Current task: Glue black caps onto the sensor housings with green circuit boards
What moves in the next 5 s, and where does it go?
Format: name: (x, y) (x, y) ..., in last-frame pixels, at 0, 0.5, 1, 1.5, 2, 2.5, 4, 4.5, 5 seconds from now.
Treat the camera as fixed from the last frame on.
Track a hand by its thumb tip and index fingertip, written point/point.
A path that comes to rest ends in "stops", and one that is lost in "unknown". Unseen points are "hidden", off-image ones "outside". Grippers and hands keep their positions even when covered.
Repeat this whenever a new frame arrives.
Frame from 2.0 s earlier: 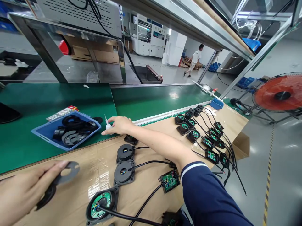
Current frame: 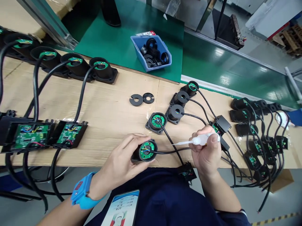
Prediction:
white glue bottle: (203, 139) (198, 155) (194, 160) (192, 159) (191, 162) (193, 157) (185, 141) (186, 139) (206, 123)
black sensor housing with green circuit board: (145, 151) (145, 155) (146, 161) (145, 160) (145, 161) (145, 162) (150, 156) (152, 157) (149, 146)
left hand: (149, 156)/(151, 138) (147, 158)/(156, 144) (147, 162)/(152, 152) (145, 163)/(150, 153) (146, 163)/(150, 153) (145, 164)/(151, 155) (155, 166)/(154, 144) (154, 166)/(155, 144) (145, 141)/(145, 123)
right hand: (215, 132)/(200, 136) (197, 157)/(189, 150) (180, 167)/(183, 157) (176, 162)/(180, 157) (178, 168)/(179, 160) (180, 161)/(183, 153) (169, 145)/(175, 144) (170, 141)/(178, 142) (209, 115)/(198, 124)

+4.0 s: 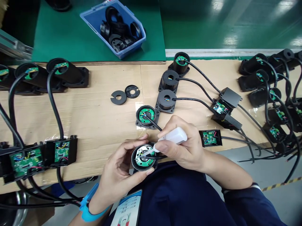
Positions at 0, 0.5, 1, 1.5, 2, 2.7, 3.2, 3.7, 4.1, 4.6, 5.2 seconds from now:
white glue bottle: (174, 137) (175, 134) (199, 105) (196, 88) (181, 99) (184, 104) (195, 87) (175, 89) (174, 92) (194, 86) (180, 102)
black sensor housing with green circuit board: (144, 158) (145, 158) (141, 147) stops
black sensor housing with green circuit board: (147, 117) (147, 117) (147, 117) (141, 116) (137, 119) (138, 118) (142, 120) (146, 121) (146, 123) (140, 121) (138, 123)
left hand: (153, 166)/(146, 144) (152, 166)/(146, 144) (133, 143)/(130, 122) (141, 119)/(139, 106) (137, 119)/(138, 103) (140, 121)/(140, 99) (142, 122)/(141, 104) (147, 126)/(145, 108) (146, 127)/(143, 109) (142, 123)/(139, 107) (138, 120)/(136, 111)
right hand: (150, 149)/(163, 143) (152, 143)/(166, 140) (200, 93)/(191, 109) (193, 88)/(187, 94) (161, 105)/(172, 104) (160, 110)/(172, 107) (179, 90)/(183, 95) (151, 90)/(167, 99) (153, 92)/(165, 98) (178, 85)/(182, 96) (159, 105)/(170, 107)

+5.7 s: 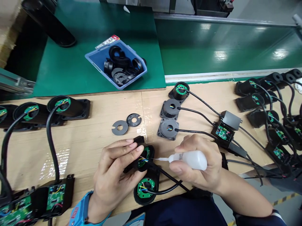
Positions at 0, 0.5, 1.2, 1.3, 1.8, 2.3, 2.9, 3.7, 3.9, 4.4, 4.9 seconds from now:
white glue bottle: (190, 159) (208, 107) (156, 75) stops
black notched cap: (120, 127) (120, 127) (117, 143) (116, 146) (135, 153) (143, 157) (143, 155) (150, 154) stops
black sensor housing with green circuit board: (141, 157) (150, 149) (151, 148) (151, 148) (152, 147) (155, 152) (155, 153) (153, 153) stops
black control box with cable: (201, 194) (201, 194) (201, 194) (201, 194) (195, 188) (205, 162) (217, 132) stops
left hand: (143, 156)/(141, 149) (148, 158)/(146, 137) (122, 149)/(116, 146) (117, 154)/(117, 147) (146, 168)/(131, 163) (158, 165)/(140, 164) (156, 163)/(140, 163) (157, 165)/(156, 142) (160, 161)/(158, 144) (151, 165)/(158, 148) (156, 143)/(160, 131)
right hand: (169, 165)/(180, 159) (212, 108)/(202, 100) (153, 82)/(153, 68) (158, 82)/(157, 60) (181, 199)/(182, 195) (169, 157)/(173, 144) (166, 150)/(167, 147) (169, 147)/(169, 147) (169, 147)/(169, 147) (160, 172)/(158, 155) (160, 171)/(159, 157)

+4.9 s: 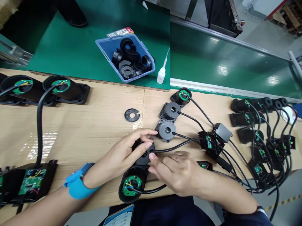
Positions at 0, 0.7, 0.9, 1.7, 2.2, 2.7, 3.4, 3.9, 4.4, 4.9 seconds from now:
black notched cap: (132, 115) (132, 116) (134, 117) (110, 166) (131, 207) (133, 192) (135, 183) (134, 183) (134, 187) (132, 190)
black sensor housing with green circuit board: (133, 184) (133, 184) (133, 184) (133, 184) (134, 189) (135, 183) (135, 178) (135, 178) (134, 180) (134, 182)
left hand: (151, 143)/(157, 132) (141, 125)/(138, 110) (133, 121)/(136, 118) (112, 174)/(120, 155) outside/(142, 190) (138, 212)/(140, 175) (126, 203)/(132, 204) (130, 204)/(137, 197) (125, 203)/(132, 202) (115, 206)/(118, 211)
right hand: (151, 171)/(152, 158) (152, 169)/(152, 158) (152, 169)/(152, 158) (151, 192)/(153, 156) (150, 191)/(153, 157) (151, 188)/(153, 157) (150, 191)/(154, 157) (142, 219)/(149, 185) (140, 208)/(139, 195) (140, 206)/(139, 195)

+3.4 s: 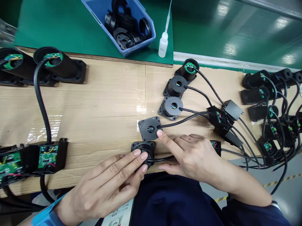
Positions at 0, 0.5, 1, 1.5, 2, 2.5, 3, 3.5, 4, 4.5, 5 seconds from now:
black notched cap: (143, 157) (142, 157) (142, 161) (141, 163) (141, 160) (142, 158) (142, 159) (147, 161) (160, 173) (165, 177) (163, 178)
black sensor housing with green circuit board: (143, 154) (143, 154) (142, 155) (142, 157) (142, 155) (141, 154) (141, 158) (148, 166) (159, 181) (162, 186) (160, 190)
left hand: (136, 172)/(142, 174) (140, 173)/(146, 168) (136, 173)/(142, 172) (127, 176)/(130, 180) (137, 175)/(141, 178) unknown
right hand: (159, 163)/(160, 132) (153, 184)/(158, 155) (150, 176)/(148, 165) (150, 174)/(149, 166) (150, 174)/(150, 169) (156, 177)/(153, 169) (153, 171)/(155, 168) (160, 178)/(161, 152) (165, 193)/(165, 171) (172, 196)/(166, 171) (169, 199)/(166, 171)

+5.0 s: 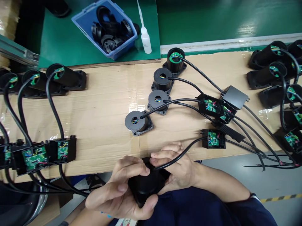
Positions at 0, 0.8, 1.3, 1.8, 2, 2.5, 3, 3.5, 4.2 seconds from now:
black notched cap: (144, 171) (150, 164) (149, 162) (150, 159) (151, 158) (152, 155) (152, 154) (152, 162) (153, 165)
black sensor housing with green circuit board: (147, 183) (152, 175) (151, 171) (152, 163) (152, 163) (151, 162) (150, 166) (152, 172) (153, 178)
left hand: (151, 190)/(130, 183) (137, 132)/(140, 126) (142, 128)/(143, 126) (141, 126)/(145, 124) (139, 127)/(146, 125) (139, 129)/(145, 126) (143, 139)/(146, 121) (151, 208)/(141, 154) (151, 185)/(155, 146)
right hand: (151, 191)/(151, 164) (150, 196)/(155, 161) (150, 190)/(154, 160) (156, 163)/(155, 160) unknown

